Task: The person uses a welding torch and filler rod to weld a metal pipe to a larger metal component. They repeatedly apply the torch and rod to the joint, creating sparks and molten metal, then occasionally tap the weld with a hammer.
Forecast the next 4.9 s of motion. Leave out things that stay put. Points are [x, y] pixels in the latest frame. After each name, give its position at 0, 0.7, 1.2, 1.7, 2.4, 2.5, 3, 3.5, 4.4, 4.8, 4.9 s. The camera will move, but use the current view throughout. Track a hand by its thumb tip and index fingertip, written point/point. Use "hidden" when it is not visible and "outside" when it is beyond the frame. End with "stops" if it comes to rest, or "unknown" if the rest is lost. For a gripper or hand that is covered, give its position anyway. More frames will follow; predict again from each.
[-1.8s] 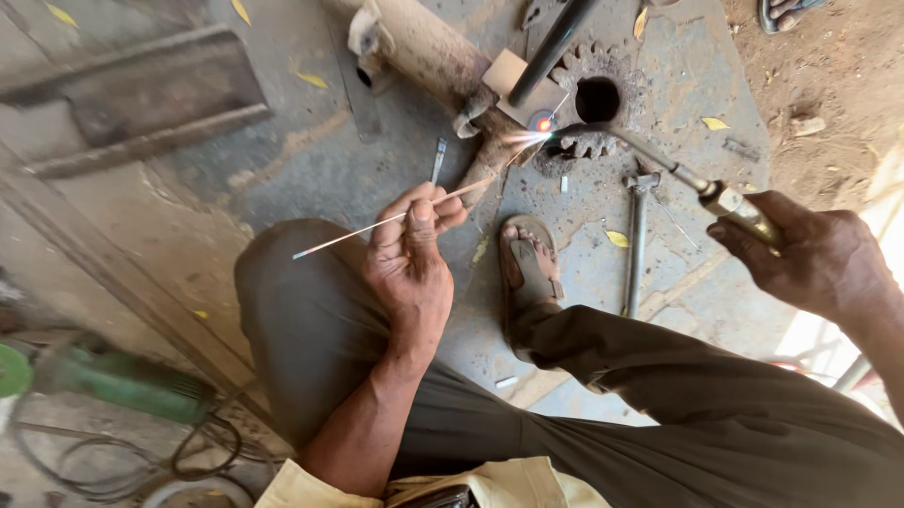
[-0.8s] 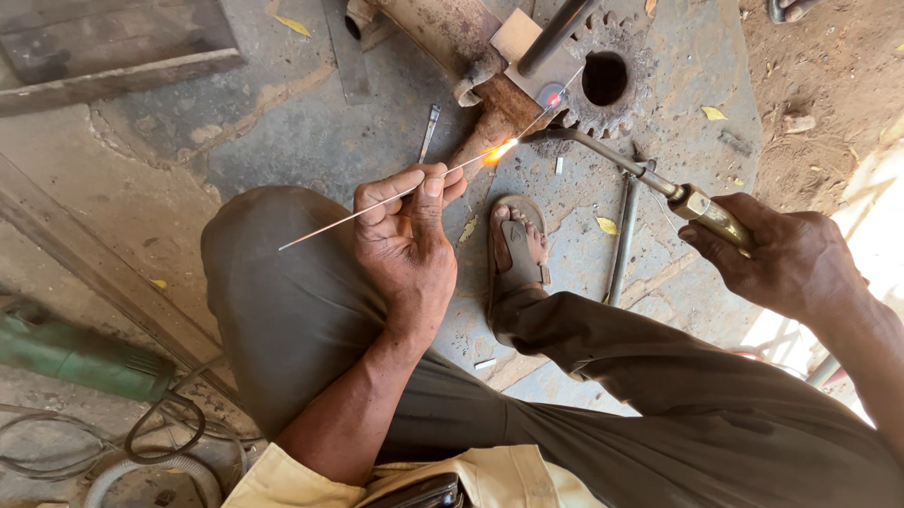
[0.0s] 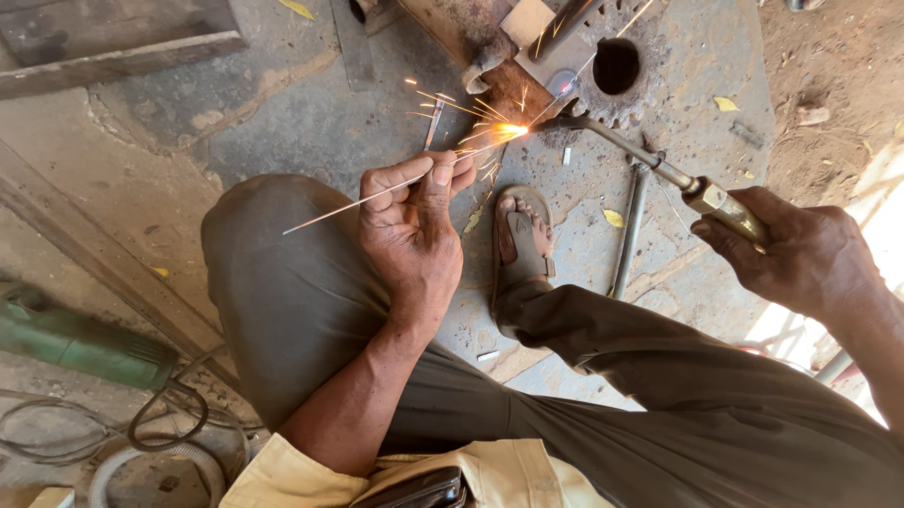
brass gas welding torch: [701, 193] [721, 146] [695, 148] [682, 144] [747, 77] [736, 75] [821, 0] [794, 15] outside outside outside
thin copper filler rod: [400, 185] [380, 157] [353, 159] [334, 151] [237, 109] [194, 93] outside outside [156, 18] [200, 28] [194, 33]
long black metal pipe: [562, 25] [562, 25] [562, 25] [562, 25] [562, 25] [562, 25] outside outside outside stops
left hand: [447, 169]/[432, 164] [422, 144]/[404, 138] [410, 143]/[393, 132] [391, 133]/[376, 125] [304, 76]/[268, 59] [286, 39]/[252, 11] outside outside outside outside/[232, 0] outside/[226, 2]
right hand: [709, 232]/[730, 207] [726, 202]/[756, 209] [698, 201]/[737, 211] [689, 199]/[728, 212] [735, 141]/[750, 146] [735, 133]/[760, 132] [794, 76]/[837, 103] [778, 89]/[827, 108] [690, 37]/[711, 50] [683, 43]/[708, 50] [680, 41]/[706, 46]

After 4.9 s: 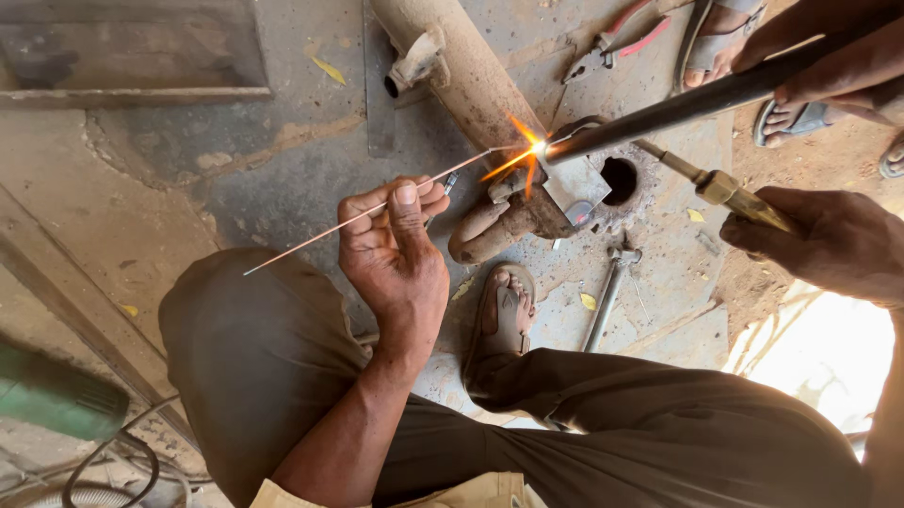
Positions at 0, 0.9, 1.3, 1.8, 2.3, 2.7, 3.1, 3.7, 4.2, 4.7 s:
brass gas welding torch: [713, 185] [733, 149] [713, 154] [706, 153] [702, 156] [699, 157] [697, 157] stops
thin copper filler rod: [376, 209] [388, 221] [393, 229] [391, 235] [390, 235] [391, 231] [390, 235] stops
left hand: [411, 188]/[407, 186] [427, 201]/[420, 201] [433, 208]/[429, 204] [432, 214]/[425, 209] [432, 214]/[425, 206] [432, 213]/[426, 207] [430, 216]/[425, 208] [427, 217]/[422, 211] stops
right hand: [734, 243]/[749, 246] [735, 182]/[727, 177] [708, 183]/[704, 171] [703, 194]/[701, 178] [701, 194]/[689, 167] [699, 192]/[680, 158] [693, 191]/[679, 164] [687, 200]/[678, 175] [686, 196]/[678, 168] [689, 194]/[683, 162]

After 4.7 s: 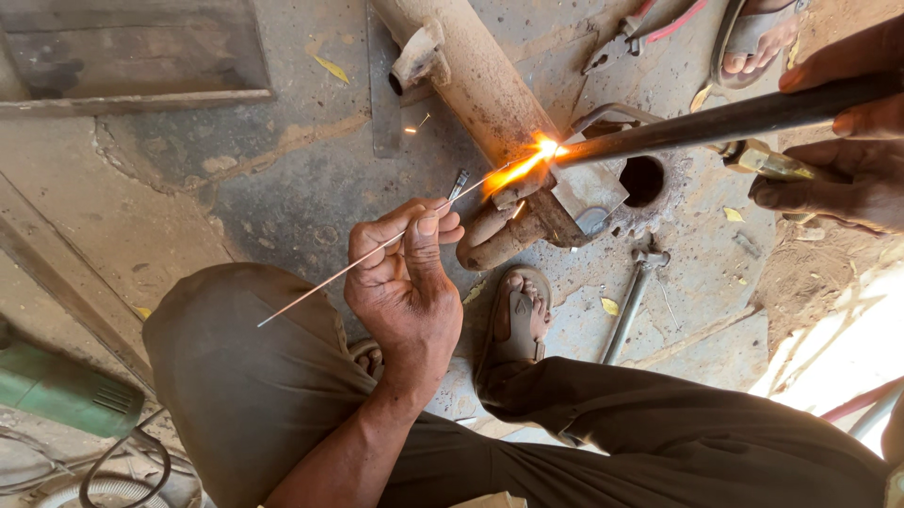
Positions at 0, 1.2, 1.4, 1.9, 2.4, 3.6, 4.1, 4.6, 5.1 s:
brass gas welding torch: [746, 155] [738, 155] [739, 156] [735, 155] [733, 159] [731, 161] stops
right hand: [740, 192]/[734, 155] [753, 188]/[755, 134] [754, 188]/[756, 133] [761, 188]/[767, 127] [760, 187]/[772, 121] [756, 189]/[765, 134] [752, 187]/[760, 140] [750, 180]/[756, 142] [749, 174]/[757, 144]

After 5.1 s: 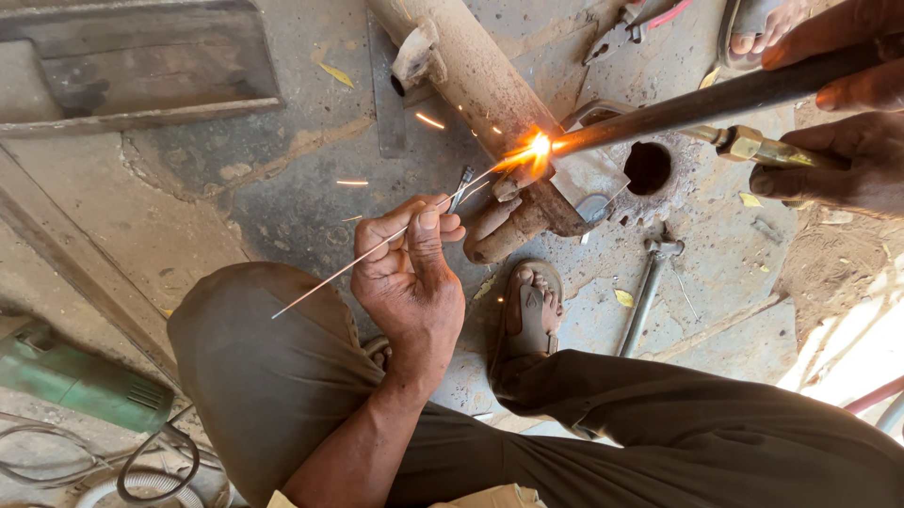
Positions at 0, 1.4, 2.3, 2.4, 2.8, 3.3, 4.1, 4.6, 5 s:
brass gas welding torch: [736, 143] [772, 444] [575, 345] [526, 356] [486, 371] [496, 373] [489, 373] [481, 375] [487, 358]
thin copper filler rod: [391, 237] outside [497, 414] [499, 405] hidden hidden hidden hidden hidden
small steel-handled hammer: [646, 295] [646, 295] [646, 295] [646, 295] [655, 282] [679, 259] [685, 173] [657, 173] [684, 156]
left hand: [429, 213]/[423, 210] [550, 497]/outside [502, 390]/[509, 373] [522, 389]/[515, 356] [484, 364]/[484, 355] [493, 359]/[490, 362] [483, 356]/[479, 361] [476, 364]/[475, 359] [475, 340]/[478, 337]
right hand: [759, 153]/[767, 123] [776, 470]/[805, 439] [572, 378]/[593, 337] [534, 379]/[555, 344] [654, 323]/[696, 318] [681, 354]/[702, 325] [658, 315]/[654, 299] [640, 349]/[642, 332] [633, 317]/[604, 295]

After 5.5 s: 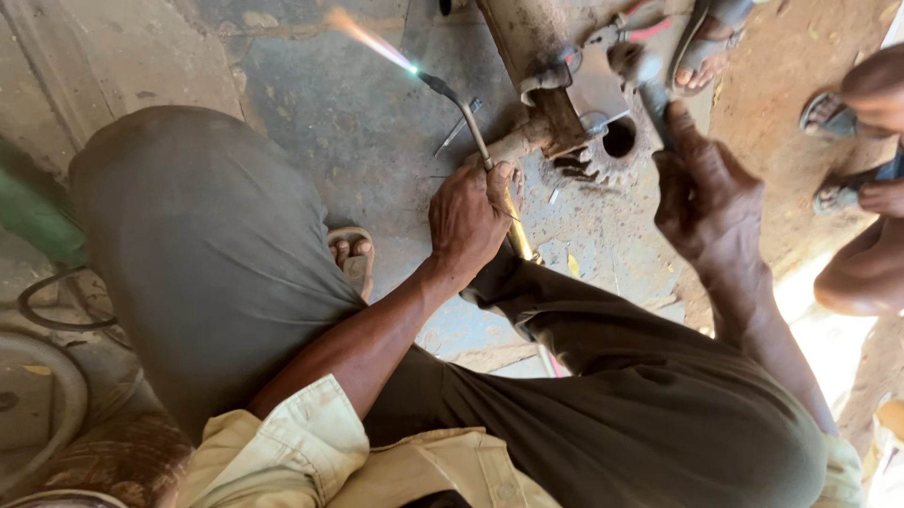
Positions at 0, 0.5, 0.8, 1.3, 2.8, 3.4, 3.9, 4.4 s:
brass gas welding torch: [501, 190] [503, 193] [502, 195] [504, 198] [502, 193] [500, 194] [498, 202] [506, 219]
small steel-handled hammer: [658, 113] [638, 117] [648, 106] [622, 139] [650, 73] [630, 89] [619, 116] [613, 243]
left hand: [508, 163]/[502, 172] [503, 168]/[500, 177] [501, 167]/[498, 175] [505, 166]/[500, 180] [508, 165]/[503, 194] [505, 166]/[497, 176] [502, 157]/[491, 176] [526, 178]/[510, 187]
right hand: [666, 149]/[673, 111] [633, 146]/[627, 102] [658, 143]/[658, 98] [633, 185]/[607, 145] [647, 122]/[654, 77] [633, 128]/[633, 84] [637, 158]/[620, 100] [616, 260]/[625, 235]

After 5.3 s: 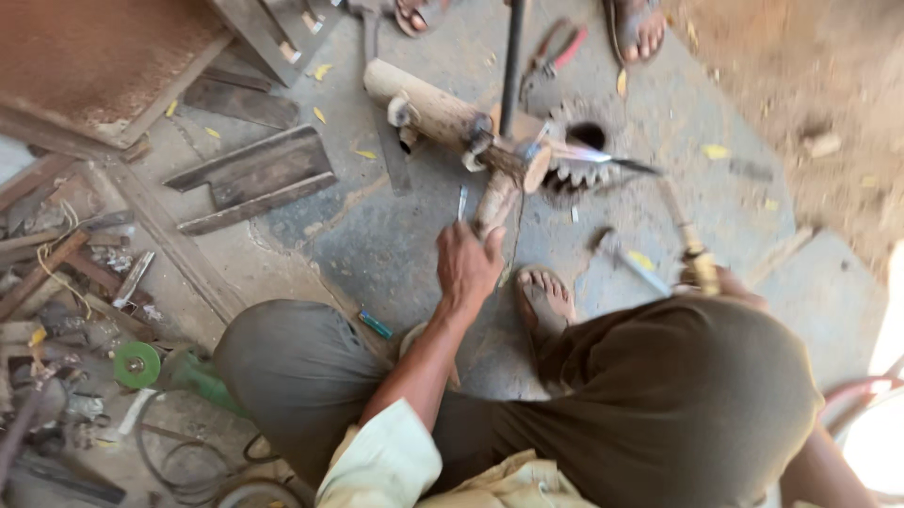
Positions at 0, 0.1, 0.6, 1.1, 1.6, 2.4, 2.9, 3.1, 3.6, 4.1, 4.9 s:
brass gas welding torch: [696, 260] [731, 285] [797, 325] [789, 308] [649, 270] [624, 278] [618, 265] [629, 273] [623, 280] stops
thin copper filler rod: hidden hidden hidden hidden [452, 121] [465, 147] [454, 147] [471, 157] stops
rusty metal muffler: [455, 124] [456, 123] [495, 158] [487, 161] [477, 138] stops
left hand: [504, 217]/[470, 207] [512, 212]/[482, 206] [554, 201]/[518, 199] [487, 175]/[494, 171] [473, 126]/[464, 116] [480, 150]/[472, 141] [467, 152]/[459, 143] [477, 159]/[469, 151] [481, 167]/[474, 157] stops
right hand: [674, 280]/[681, 256] [721, 311]/[726, 295] [736, 422]/[756, 395] [739, 407]/[747, 399] [629, 284]/[629, 289] [601, 288]/[607, 286] [612, 281]/[621, 275] [617, 286]/[623, 289] [617, 297]/[624, 298] stops

